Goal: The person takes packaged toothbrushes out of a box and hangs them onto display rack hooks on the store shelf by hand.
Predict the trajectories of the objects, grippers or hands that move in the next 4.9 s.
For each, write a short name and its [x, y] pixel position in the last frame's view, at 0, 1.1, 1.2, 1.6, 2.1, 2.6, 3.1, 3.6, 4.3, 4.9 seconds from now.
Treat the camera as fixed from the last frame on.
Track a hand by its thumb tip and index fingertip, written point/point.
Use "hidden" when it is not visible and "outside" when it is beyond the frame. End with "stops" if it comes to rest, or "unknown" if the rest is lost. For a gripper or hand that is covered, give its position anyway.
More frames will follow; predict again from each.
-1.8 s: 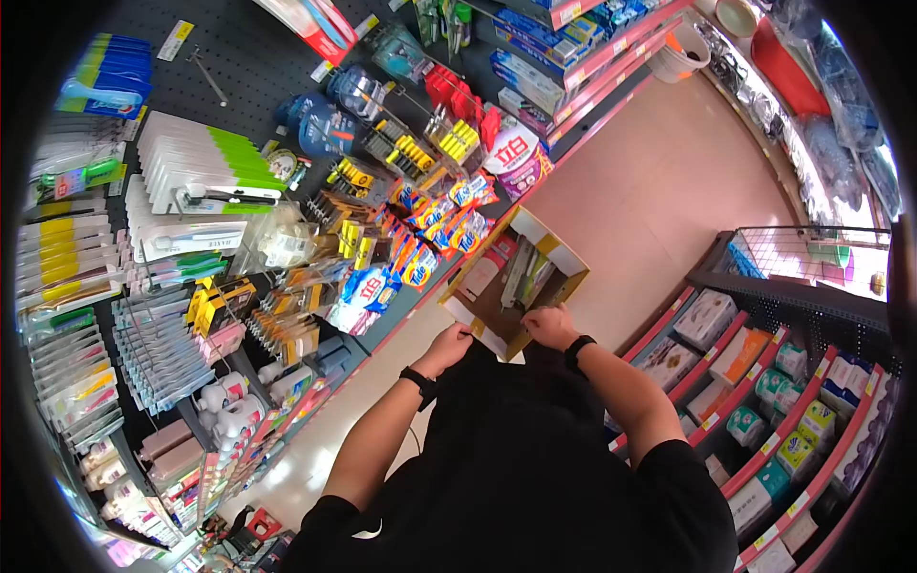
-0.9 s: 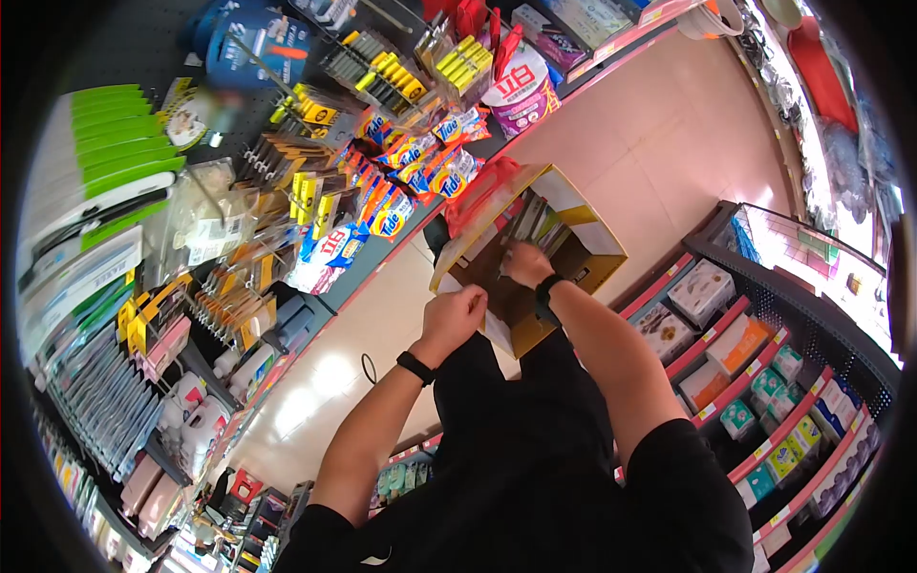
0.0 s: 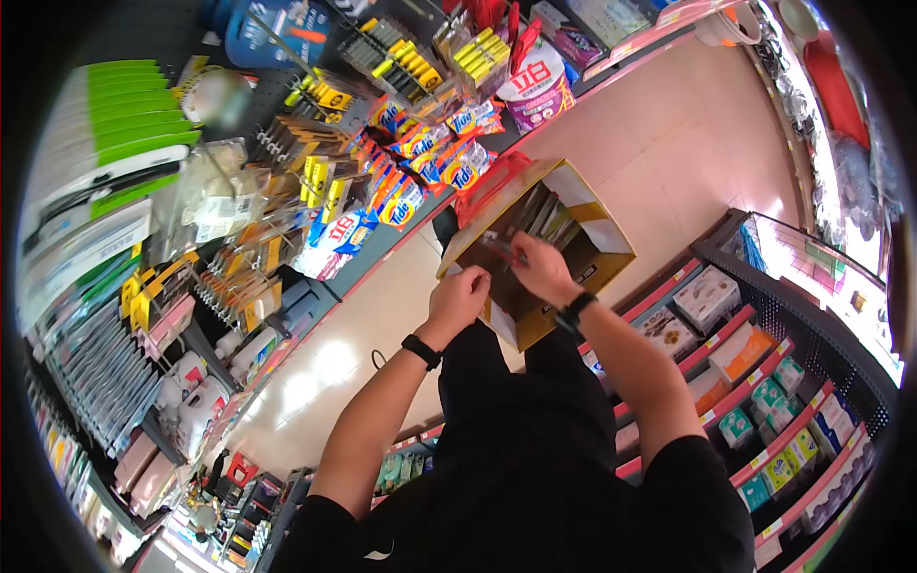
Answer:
red and white toothbrush pack: [502, 249] [545, 426] [540, 430] [866, 340] hidden hidden hidden hidden hidden hidden
left hand: [488, 279]/[485, 280] [551, 468]/[549, 446] [548, 469]/[549, 443] [662, 547]/[729, 451] unknown
right hand: [511, 259]/[515, 253] [575, 431]/[563, 412] [576, 432]/[565, 415] [742, 345]/[720, 246] unknown

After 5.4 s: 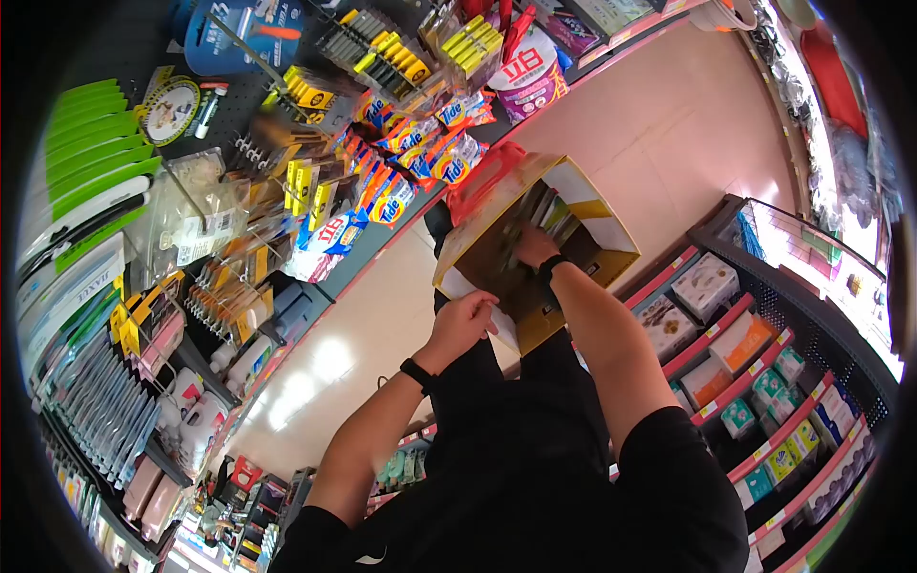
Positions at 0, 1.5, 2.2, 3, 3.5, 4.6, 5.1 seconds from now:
yellow pack with green toothbrush: hidden [548, 290] [624, 447] [542, 486] [586, 518] [612, 542] [571, 557]
yellow-green toothbrush pack: hidden [543, 340] [625, 405] [594, 321] hidden hidden hidden
left hand: [490, 306]/[495, 306] [529, 343]/[529, 335] [569, 501]/[568, 465] [529, 510]/[516, 492] [537, 531]/[556, 529] [607, 571]/[612, 553] outside
right hand: [516, 239]/[516, 228] [554, 329]/[541, 311] [697, 403]/[713, 341] [608, 332]/[617, 305] [646, 417]/[620, 394] [634, 514]/[637, 507] [649, 496]/[654, 474]

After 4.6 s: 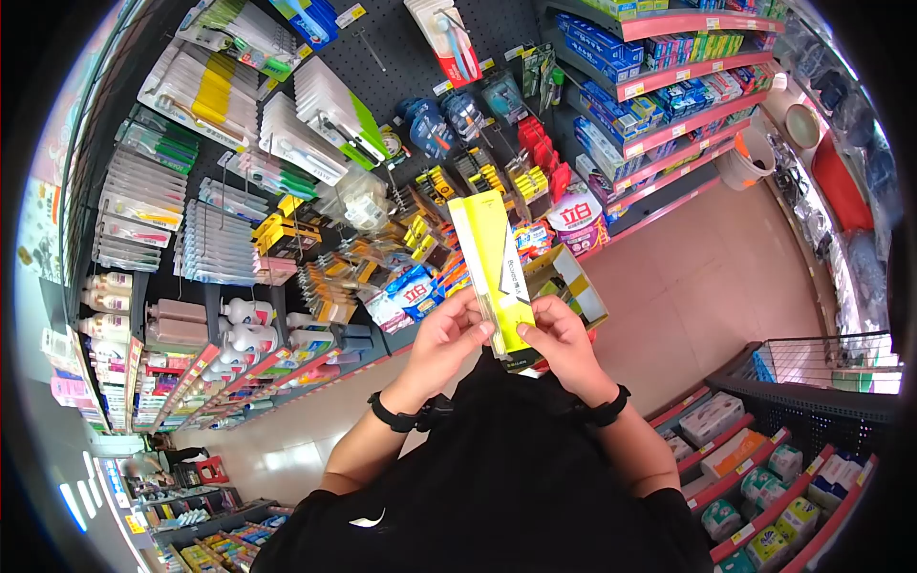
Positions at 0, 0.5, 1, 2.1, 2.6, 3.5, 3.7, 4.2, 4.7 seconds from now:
yellow pack with green toothbrush: [493, 276] [473, 293] [523, 294] [502, 269] [506, 268] [452, 337] [456, 323] [496, 314] [501, 316]
left hand: [492, 326]/[493, 291] [464, 314]/[462, 284] [477, 327]/[482, 310] [491, 353]/[500, 352] [492, 353]/[501, 352] [495, 378]/[500, 357] [502, 376]/[506, 357] [510, 378]/[517, 360] [513, 381]/[519, 366]
right hand: [523, 329]/[523, 316] [535, 323]/[537, 303] [594, 275]/[572, 261] [513, 302]/[501, 280] [513, 307]/[503, 280] [481, 369]/[474, 342] [485, 363]/[483, 337] [502, 351]/[506, 337] [507, 352]/[510, 344]

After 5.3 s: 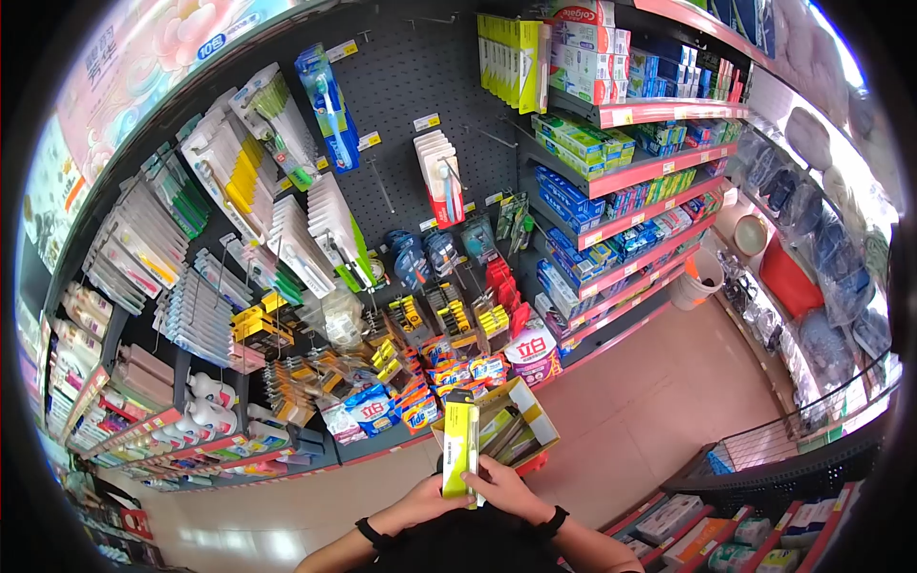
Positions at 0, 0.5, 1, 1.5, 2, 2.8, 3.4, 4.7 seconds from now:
yellow pack with green toothbrush: [460, 448] [415, 461] [384, 473] [490, 459] [615, 421] [567, 422] [530, 417] [559, 312]
left hand: [472, 500]/[476, 485] [426, 511]/[436, 498] [402, 522]/[413, 511] [501, 509]/[505, 496] [623, 473]/[618, 463] [585, 466]/[582, 461] [549, 453]/[551, 452] [580, 348]/[575, 347]
right hand: [467, 478]/[466, 468] [423, 490]/[429, 483] [394, 505]/[403, 494] [495, 492]/[494, 483] [620, 445]/[605, 444] [590, 442]/[584, 444] [563, 436]/[557, 435] [576, 337]/[566, 340]

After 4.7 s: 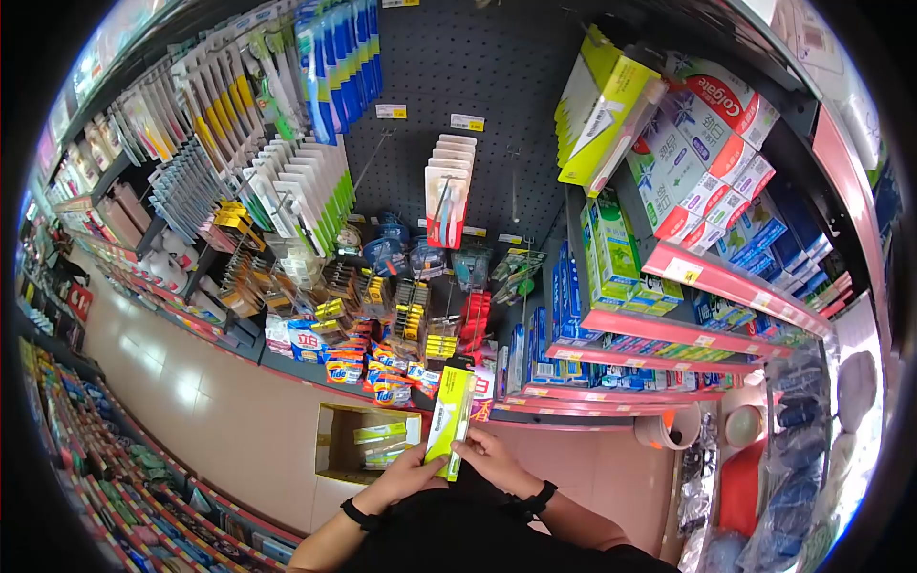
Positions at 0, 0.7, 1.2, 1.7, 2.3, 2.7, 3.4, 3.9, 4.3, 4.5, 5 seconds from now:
yellow pack with green toothbrush: [450, 418] [497, 314] [495, 290] [492, 287] [499, 211] [492, 192] stops
yellow pack with pink toothbrush: [387, 451] [387, 451] [387, 451] [387, 451] [387, 451] [387, 451] [387, 451] [387, 451] [385, 451] [376, 445] [356, 439]
left hand: [447, 461]/[449, 452] [472, 369]/[475, 360] [479, 340]/[486, 331] [476, 332]/[482, 324] [495, 268]/[482, 244] [471, 352]/[475, 347] [385, 486]/[380, 484] [382, 471]/[383, 474] [375, 472]/[376, 470] [366, 467]/[365, 458] [345, 461]/[331, 440]
right hand: [455, 446]/[449, 438] [493, 360]/[491, 351] [498, 326]/[496, 323] [491, 320]/[492, 318] [503, 241]/[496, 246] [487, 292]/[485, 291] [396, 470]/[396, 469] [398, 465]/[397, 465] [397, 458]/[400, 457] [383, 454]/[381, 452] [381, 435]/[375, 430]

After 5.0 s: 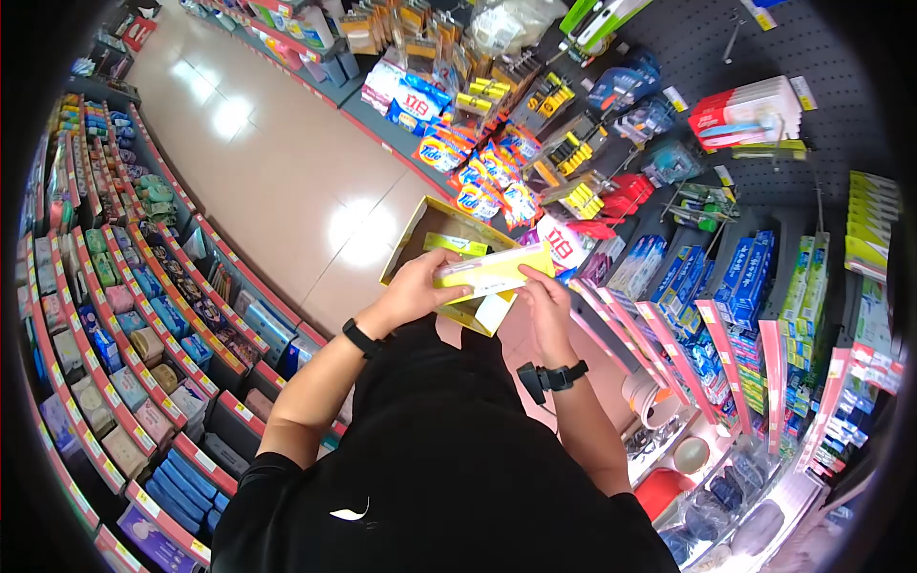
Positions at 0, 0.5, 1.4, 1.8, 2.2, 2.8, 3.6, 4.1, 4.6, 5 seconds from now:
yellow pack with pink toothbrush: [496, 271] [514, 293] [618, 252] [741, 248] [770, 254] [763, 237] [772, 161] [772, 161] hidden hidden
left hand: [468, 292]/[457, 254] [484, 281]/[494, 260] [572, 288]/[581, 282] [713, 271]/[715, 264] [753, 275]/[754, 271] [744, 254]/[741, 251] [712, 234]/[707, 219] [511, 296]/[511, 294] [451, 309]/[447, 311] [443, 269]/[439, 262]
right hand: [528, 280]/[518, 268] [551, 314]/[562, 274] [585, 307]/[593, 283] [716, 288]/[720, 273] [752, 291]/[754, 277] [745, 267]/[744, 255] [739, 193]/[735, 192] [537, 279]/[535, 273] [466, 301]/[466, 297] [466, 267]/[471, 265]

